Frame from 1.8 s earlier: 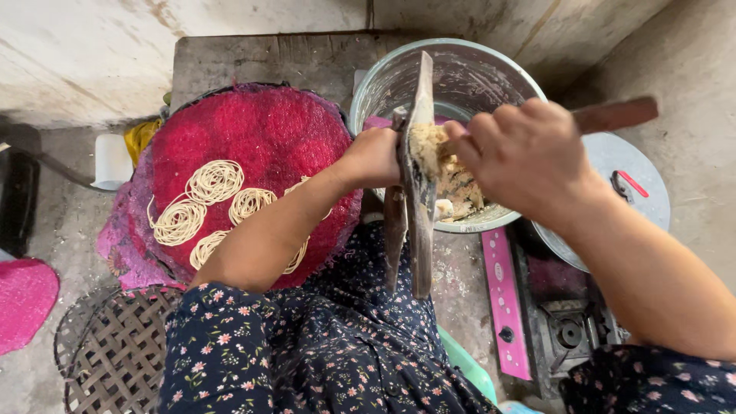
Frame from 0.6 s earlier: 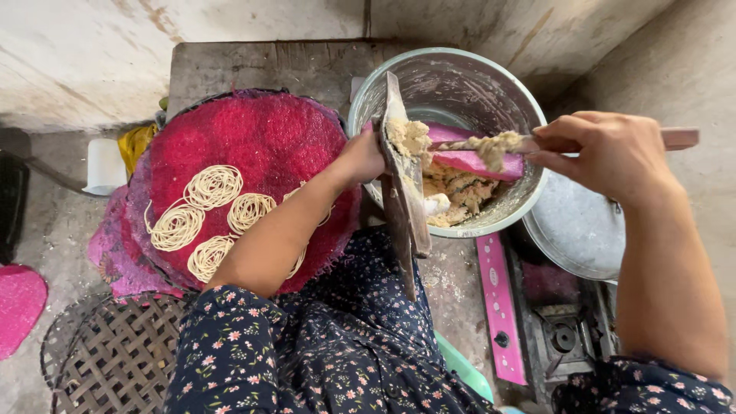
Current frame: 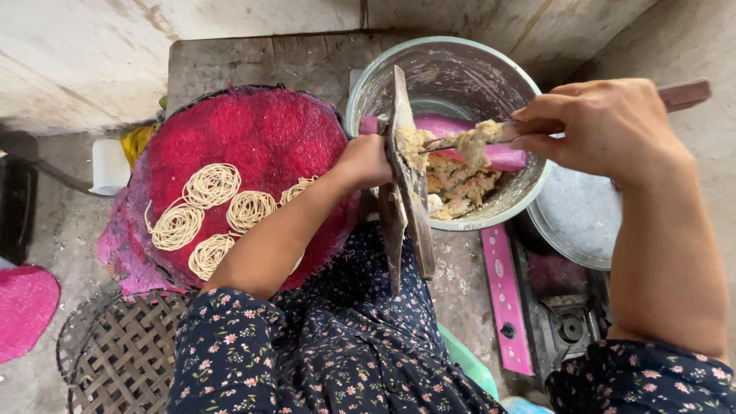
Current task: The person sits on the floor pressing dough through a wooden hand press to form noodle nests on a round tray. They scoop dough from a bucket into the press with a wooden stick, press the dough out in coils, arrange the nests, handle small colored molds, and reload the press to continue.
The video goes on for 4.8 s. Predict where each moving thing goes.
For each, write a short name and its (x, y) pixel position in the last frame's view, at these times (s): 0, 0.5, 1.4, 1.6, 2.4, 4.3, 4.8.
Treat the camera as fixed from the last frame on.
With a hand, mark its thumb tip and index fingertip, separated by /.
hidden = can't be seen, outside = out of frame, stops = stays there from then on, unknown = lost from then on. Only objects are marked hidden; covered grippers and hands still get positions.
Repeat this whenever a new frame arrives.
wooden press half with metal cylinder: (408, 159) (394, 143) (416, 144) (386, 130) (168, 288) (47, 126) (28, 125)
wooden press half with white plunger: (392, 213) (396, 211) (409, 205) (394, 201) (300, 300) (44, 86) (44, 91)
flat wooden stick: (552, 122) (547, 113) (475, 159) (468, 191) (477, 190) stops
left hand: (395, 173)/(383, 162) (390, 157)/(389, 146) (402, 148)/(401, 142) (383, 144)/(381, 135) (205, 320)/(186, 228) outside outside
right hand: (512, 144)/(517, 118) (519, 122)/(526, 101) (466, 172)/(479, 160) (466, 209)/(470, 197) (360, 318)/(285, 328) (129, 114)/(157, 114) (126, 126)/(143, 116)

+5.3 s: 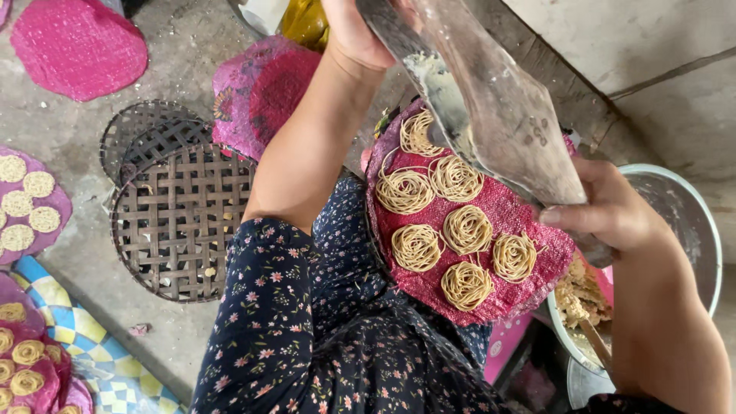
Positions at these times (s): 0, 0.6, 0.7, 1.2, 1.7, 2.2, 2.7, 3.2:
wooden press half with metal cylinder: (446, 103) (459, 113) (459, 112) (571, 161) (606, 289) (627, 371) (625, 392) (627, 403)
wooden press half with white plunger: (512, 121) (522, 139) (523, 141) (631, 170) (661, 317) (684, 409) outside outside
left hand: outside (448, 134)/(450, 132) (455, 123)/(460, 130) (452, 125)/(438, 100) (402, 183)/(374, 183) (413, 234)/(404, 225) (391, 215)/(378, 216) (379, 233)/(373, 203)
right hand: (552, 217)/(533, 180) (546, 238)/(540, 193) (544, 238)/(540, 193) (602, 269)/(588, 230) (611, 398)/(591, 344) outside outside outside

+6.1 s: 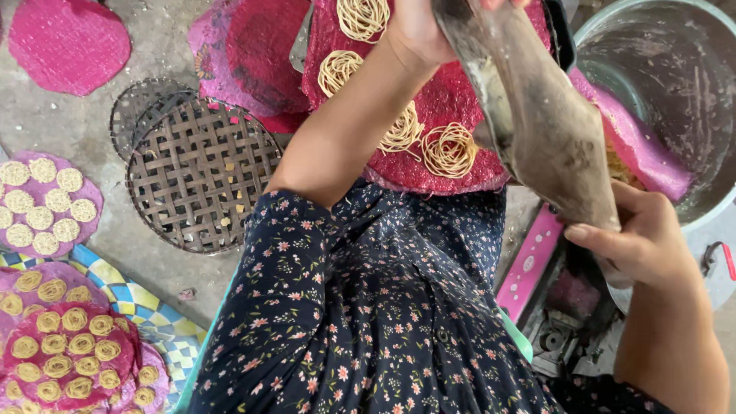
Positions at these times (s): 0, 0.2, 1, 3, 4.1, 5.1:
wooden press half with metal cylinder: (489, 103) (463, 115) (478, 139) (443, 42) (545, 73) (613, 249)
wooden press half with white plunger: (554, 132) (522, 153) (532, 171) (495, 55) (589, 80) (731, 289)
right hand: (570, 236)/(566, 197) (546, 243)/(542, 214) (559, 269)/(556, 228) (538, 125)/(545, 88) (599, 157)/(589, 134) (638, 284)/(670, 273)

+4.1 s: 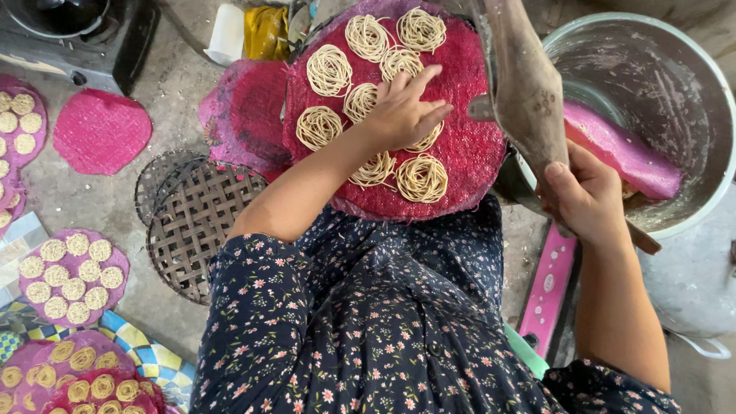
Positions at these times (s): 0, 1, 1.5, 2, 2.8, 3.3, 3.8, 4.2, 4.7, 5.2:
wooden press half with metal cylinder: (489, 98) (586, 249) (531, 193) (574, 73) (534, 89) (540, 101) (615, 165) (611, 140) (614, 117) (618, 136)
wooden press half with white plunger: (529, 98) (697, 272) outside (697, 122) (598, 131) (592, 154) (562, 209) (565, 186) (570, 180) (572, 180)
flat wooden stick: (638, 237) (638, 237) (638, 237) (673, 239) (582, 169) (655, 189) outside outside outside outside
left hand: (448, 106)/(432, 116) (554, 254)/(550, 242) (531, 211)/(543, 179) (623, 109)/(645, 66) (556, 125)/(575, 84) (562, 137)/(573, 96) (607, 165)/(613, 142) (597, 141)/(596, 128) (593, 118)/(587, 103) (589, 130)/(583, 123)
right hand: (553, 163)/(544, 144) (610, 280)/(637, 265) outside (615, 186)/(630, 180) (590, 172)/(584, 176) (673, 205)/(660, 193) outside outside outside outside

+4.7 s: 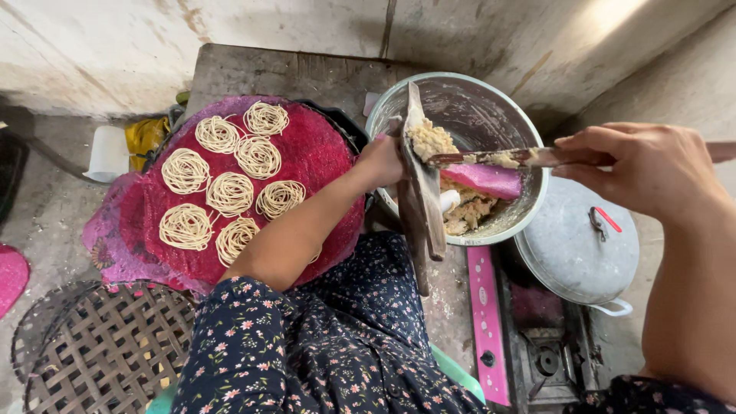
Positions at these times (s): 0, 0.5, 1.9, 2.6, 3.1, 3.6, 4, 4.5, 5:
wooden press half with metal cylinder: (422, 161) (427, 175) (424, 180) (414, 154) (417, 155) (391, 144) (256, 170) (245, 300) (220, 344)
wooden press half with white plunger: (412, 219) (409, 219) (405, 234) (415, 206) (413, 218) (410, 226) (365, 255) (362, 287) (214, 352)
flat wooden stick: (563, 156) (570, 136) (568, 162) (499, 187) (485, 201) (486, 221) (443, 239) stops
left hand: (406, 166)/(400, 155) (404, 177)/(399, 172) (403, 184)/(402, 178) (415, 158)/(408, 149) (414, 163)/(408, 154) (391, 162)/(391, 148) (303, 206)/(310, 169) (271, 323)/(265, 252) (237, 339)/(229, 309)
right hand: (563, 168)/(574, 144) (532, 146)/(538, 133) (472, 178)/(480, 171) (497, 190)/(505, 184) (486, 205)/(494, 196) (488, 226)/(494, 218) (461, 253)/(427, 228) (372, 333)/(362, 237) outside/(204, 367)

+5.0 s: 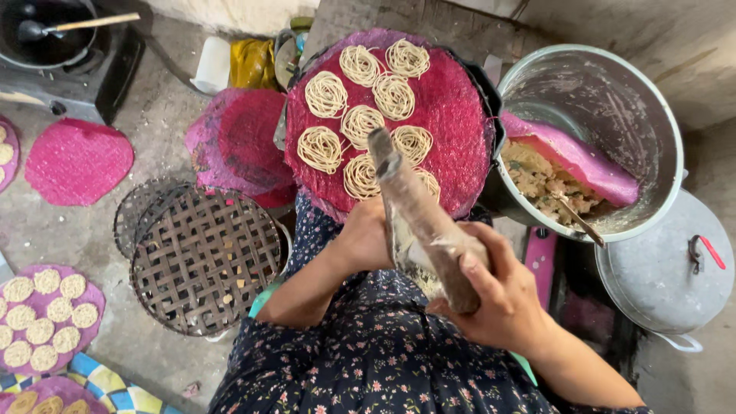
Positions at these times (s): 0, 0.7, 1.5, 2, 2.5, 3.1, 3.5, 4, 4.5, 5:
wooden press half with metal cylinder: (408, 247) (283, 241) (631, 178) (649, 189) (628, 172) (615, 184) (643, 146) (557, 178) (483, 155) (486, 153)
wooden press half with white plunger: (446, 247) (318, 233) (665, 199) (700, 195) (679, 167) (668, 184) (724, 157) (705, 138) (543, 146) (558, 150)
round tray with red mesh mat: (389, 127) (389, 127) (389, 127) (389, 127) (409, 108) (393, 105) (415, 81) stops
left hand: (424, 247)/(424, 219) (323, 223)/(314, 179) (729, 120)/(647, 43) (465, 75)/(429, 37) (327, 179)/(323, 162) (302, 115)/(310, 97) (303, 39)/(296, 37) (555, 15)/outside outside/(485, 0) outside
right hand: (430, 305)/(472, 253) (373, 322)/(337, 250) (641, 269)/(627, 226) (654, 242)/(635, 231) (641, 209)/(615, 201) (628, 225)/(598, 219) (662, 241)/(637, 183) (725, 269)/(584, 227) (588, 221)/(520, 198) (607, 253)/(552, 213)

